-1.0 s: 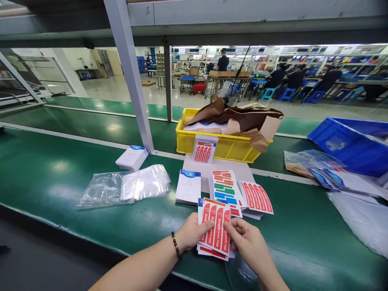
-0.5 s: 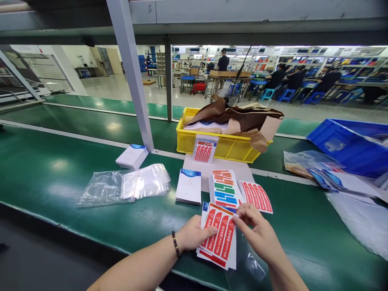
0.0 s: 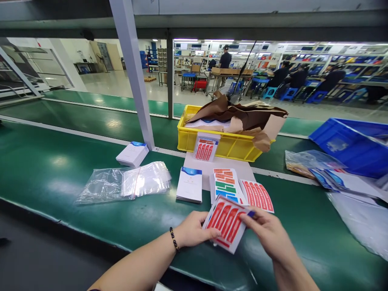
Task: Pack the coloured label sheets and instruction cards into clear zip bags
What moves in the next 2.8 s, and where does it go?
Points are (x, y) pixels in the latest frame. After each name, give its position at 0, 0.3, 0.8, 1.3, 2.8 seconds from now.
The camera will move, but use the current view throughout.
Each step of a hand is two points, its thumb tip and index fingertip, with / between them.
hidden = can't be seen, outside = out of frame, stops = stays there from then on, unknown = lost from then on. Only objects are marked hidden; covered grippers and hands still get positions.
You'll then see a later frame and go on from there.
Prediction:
bunch of label sheets and card: (226, 224) (227, 201) (212, 242) (213, 244) (211, 250)
clear zip bag: (223, 265) (215, 253) (210, 250) (213, 242) (211, 248)
left hand: (219, 231)/(220, 228) (213, 224)/(217, 227) (212, 217)/(214, 218) (212, 212)/(209, 216) (212, 217)/(211, 219)
right hand: (242, 213)/(241, 210) (246, 196)/(245, 193) (226, 222)/(219, 217) (224, 220)/(217, 207) (218, 220)/(217, 225)

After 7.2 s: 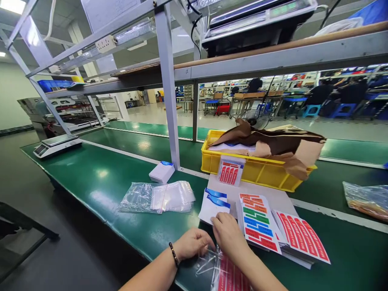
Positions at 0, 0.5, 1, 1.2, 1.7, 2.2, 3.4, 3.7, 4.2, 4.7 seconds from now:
clear zip bag: (207, 262) (268, 277) (268, 277) (268, 277) (268, 277) (268, 277) (235, 258) (234, 256) (235, 263) (235, 274)
white and blue instruction card: (213, 209) (216, 257) (235, 239) (233, 248) (239, 250) (238, 246) hidden hidden hidden hidden
multicoloured label sheet: (258, 221) (258, 221) (250, 237) (244, 243) (245, 239) (240, 233) hidden hidden hidden hidden
red label sheet: (302, 236) (302, 236) (302, 236) (302, 236) (301, 237) (258, 226) (256, 230) (240, 254) (238, 275) (235, 280)
left hand: (209, 235)/(215, 249) (212, 241)/(222, 247) (236, 220)/(249, 231) (231, 228)/(242, 235) (235, 232)/(246, 241) (232, 223)/(242, 233) (239, 245)/(242, 247) (240, 242)/(241, 243) (239, 237)/(235, 238) (239, 244)/(238, 245)
right hand: (216, 224)/(213, 226) (266, 245)/(260, 230) (246, 261)/(241, 253) (296, 232)/(286, 228) (306, 254)/(292, 232) (276, 253)/(263, 237) (273, 229)/(276, 223) (257, 240)/(251, 232) (252, 247)/(244, 234) (244, 244)/(246, 252)

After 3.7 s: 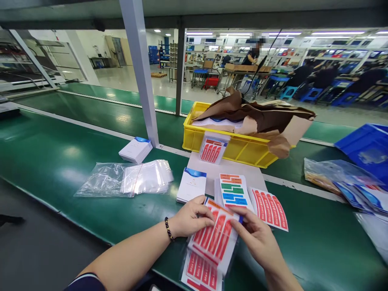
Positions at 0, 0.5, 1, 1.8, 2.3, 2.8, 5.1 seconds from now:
clear zip bag: (209, 251) (209, 250) (208, 257) (203, 258) stops
red label sheet: (214, 235) (210, 254) (207, 259) (203, 260) stops
clear zip bag: hidden hidden hidden hidden hidden (157, 175) (200, 213)
left hand: (216, 224)/(217, 224) (215, 218)/(211, 218) (214, 224)/(213, 224) (233, 290)/(240, 257) outside/(234, 259) (164, 176)/(159, 177) unknown
right hand: (233, 220)/(228, 212) (226, 226)/(220, 213) (219, 224)/(220, 230) (241, 222)/(236, 214) (236, 228)/(230, 222) (236, 231)/(233, 225) (205, 236)/(208, 219)

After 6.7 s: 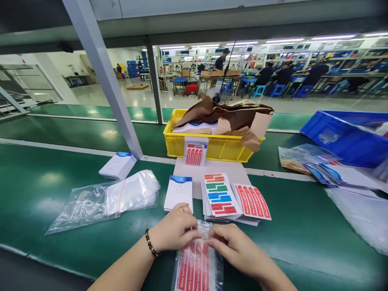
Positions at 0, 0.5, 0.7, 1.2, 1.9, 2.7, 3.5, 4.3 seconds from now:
clear zip bag: (200, 259) (197, 272) (196, 275) (187, 275) stops
white and blue instruction card: (179, 192) (179, 192) (177, 193) (193, 220) (202, 250) (200, 234) (196, 226) hidden
multicoloured label sheet: (219, 195) (219, 195) (219, 195) (219, 195) (221, 188) (198, 233) (190, 237) hidden
red label sheet: (253, 201) (253, 201) (253, 201) (253, 201) (253, 201) (249, 201) (199, 218) (201, 230)
left hand: (200, 234)/(197, 235) (202, 268)/(205, 270) (201, 269)/(205, 273) (184, 203)/(203, 210) (198, 227)/(204, 235) (196, 212)/(206, 213) (188, 198)/(202, 206) (200, 219)/(210, 219)
right hand: (210, 240)/(213, 248) (189, 211)/(191, 210) (182, 208)/(181, 205) (219, 239)/(207, 232) (239, 209)/(230, 203) (251, 212)/(249, 201) (199, 246)/(190, 240) (217, 213)/(218, 217)

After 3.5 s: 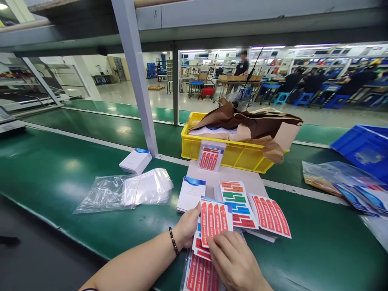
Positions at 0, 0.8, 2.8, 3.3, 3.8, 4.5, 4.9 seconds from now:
red label sheet: (215, 223) (216, 236) hidden hidden (206, 275) stops
left hand: (203, 202)/(217, 212) (217, 224)/(226, 227) (215, 223)/(216, 218) unknown
right hand: (214, 252)/(205, 243) (233, 221)/(234, 226) unknown

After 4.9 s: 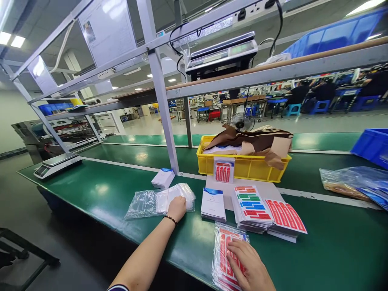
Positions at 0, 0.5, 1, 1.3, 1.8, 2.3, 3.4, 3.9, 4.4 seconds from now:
clear zip bag: (177, 197) (176, 197) (207, 249) (209, 243) (221, 246) (225, 243) (223, 241) (228, 248) (228, 248)
white and blue instruction card: (213, 203) (213, 203) (213, 203) (213, 203) (213, 203) (213, 203) (213, 203) (214, 208) (227, 243)
left hand: (185, 201)/(186, 202) (188, 203)/(188, 206) (212, 229)/(214, 241) (219, 222)/(218, 231) (219, 231)/(215, 240) (217, 235)/(220, 230) (211, 213)/(220, 234) (197, 202)/(222, 222) (222, 226)/(235, 231)
right hand: (231, 258)/(227, 249) (218, 251)/(214, 249) (220, 240)/(210, 223) (220, 235)/(213, 221) (226, 224)/(227, 233) (225, 233)/(221, 241) (217, 210)/(215, 209) (219, 215)/(216, 218) (251, 193)/(248, 183)

